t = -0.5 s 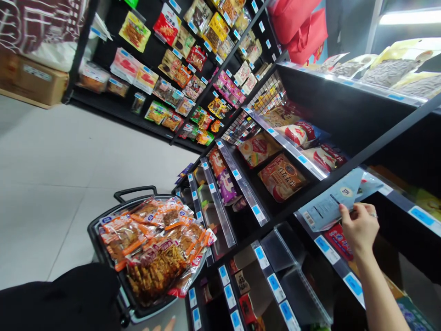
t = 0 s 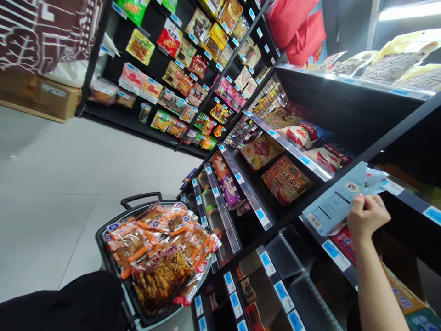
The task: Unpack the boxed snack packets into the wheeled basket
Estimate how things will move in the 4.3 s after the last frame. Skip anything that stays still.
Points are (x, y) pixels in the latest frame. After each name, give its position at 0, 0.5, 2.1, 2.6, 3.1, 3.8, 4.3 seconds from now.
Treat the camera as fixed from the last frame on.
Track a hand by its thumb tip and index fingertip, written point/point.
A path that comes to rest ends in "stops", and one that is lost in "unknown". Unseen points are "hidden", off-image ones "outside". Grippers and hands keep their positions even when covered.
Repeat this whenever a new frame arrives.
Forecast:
light blue seaweed roll box: (338, 200) (271, 255) (215, 292) (151, 256) (56, 247) (75, 241) (124, 241)
light blue seaweed roll packet: hidden hidden hidden (286, 256) (245, 251) hidden hidden
right hand: (360, 196)/(360, 209) (288, 235)/(292, 256) unknown

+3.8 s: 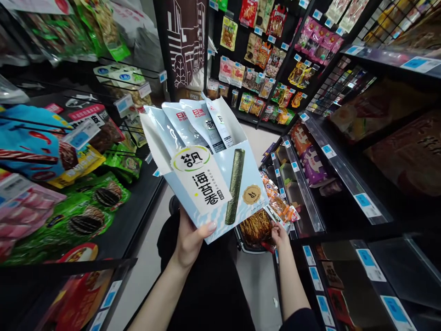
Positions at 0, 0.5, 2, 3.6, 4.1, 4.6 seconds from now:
light blue seaweed roll box: (209, 175) (232, 182) (248, 200) (244, 185) (256, 209) (255, 209)
light blue seaweed roll packet: hidden hidden hidden hidden (306, 199) outside
left hand: (212, 220)/(196, 187) (225, 231)/(211, 191) (236, 235)/(220, 196) (233, 231)/(212, 192) (236, 244)/(234, 203) (236, 241)/(234, 202)
right hand: (277, 217)/(274, 218) (305, 218)/(302, 218) unknown

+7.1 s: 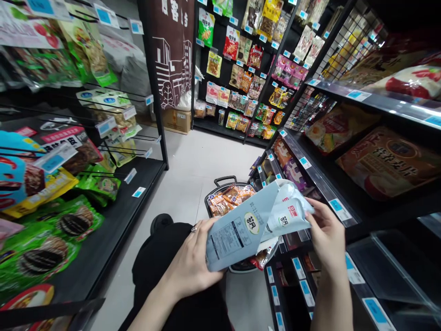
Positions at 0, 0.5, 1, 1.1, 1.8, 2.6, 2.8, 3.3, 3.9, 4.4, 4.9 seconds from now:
light blue seaweed roll box: (243, 230) (236, 221) (226, 204) (226, 203) (212, 196) (229, 204) (231, 216) (242, 225) (233, 208) (220, 198) (224, 200)
light blue seaweed roll packet: (284, 219) (283, 205) (431, 237) (421, 246) (267, 226) (267, 233) hidden hidden hidden hidden hidden
light blue seaweed roll packet: hidden hidden hidden hidden (227, 162) (246, 180) (265, 197) (278, 206) (397, 245) (280, 221) (269, 226)
light blue seaweed roll packet: hidden hidden hidden hidden hidden hidden hidden hidden (263, 191) (244, 168) (247, 171)
left hand: (216, 262)/(219, 220) (217, 257)/(214, 217) (217, 246)/(196, 210) (216, 245)/(195, 210) (207, 244)/(187, 208) (215, 251)/(197, 211) (219, 257)/(208, 215) (217, 259)/(219, 218) (218, 253)/(201, 212) (210, 247)/(191, 208) (213, 249)/(192, 211)
right hand: (304, 210)/(304, 200) (318, 202)/(321, 197) (410, 236)/(417, 239) (394, 235)/(397, 234) (276, 246)/(278, 253) (280, 236)/(280, 235) (298, 224)/(308, 210) (277, 210)/(284, 209) (353, 238)/(356, 230) (292, 230)/(293, 232) (273, 231)/(274, 230)

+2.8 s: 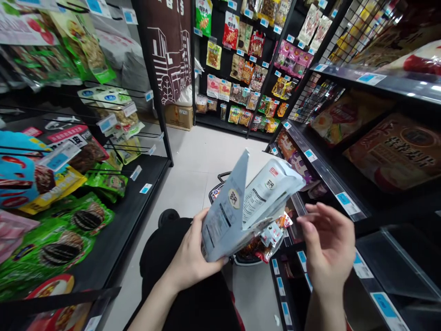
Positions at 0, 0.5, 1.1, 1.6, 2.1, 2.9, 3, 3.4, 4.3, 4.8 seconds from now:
light blue seaweed roll box: (234, 211) (245, 220) (236, 203) (222, 193) (227, 195) (229, 194) (229, 194) (230, 194) (248, 226) (234, 199)
light blue seaweed roll packet: (269, 191) (282, 201) (413, 241) (284, 215) (273, 220) (269, 222) (270, 222) (272, 224) hidden hidden
light blue seaweed roll packet: hidden hidden (267, 186) (246, 162) (250, 165) (252, 165) (252, 165) (253, 166) (289, 206) (359, 188)
left hand: (222, 252)/(210, 211) (221, 254)/(221, 214) (221, 248)/(203, 207) (213, 242)/(193, 204) (216, 244)/(195, 206) (218, 244)/(197, 207) (218, 244)/(197, 207) (218, 244)/(197, 206) (221, 260)/(226, 217) (223, 246)/(205, 207)
right hand: (304, 220)/(315, 205) (281, 205)/(289, 204) (362, 234)/(367, 225) (298, 224)/(299, 226) (278, 225)/(279, 224) (270, 228)/(271, 228) (269, 230)/(269, 230) (264, 236)/(264, 235) (294, 204)/(305, 201) (412, 215)/(417, 217)

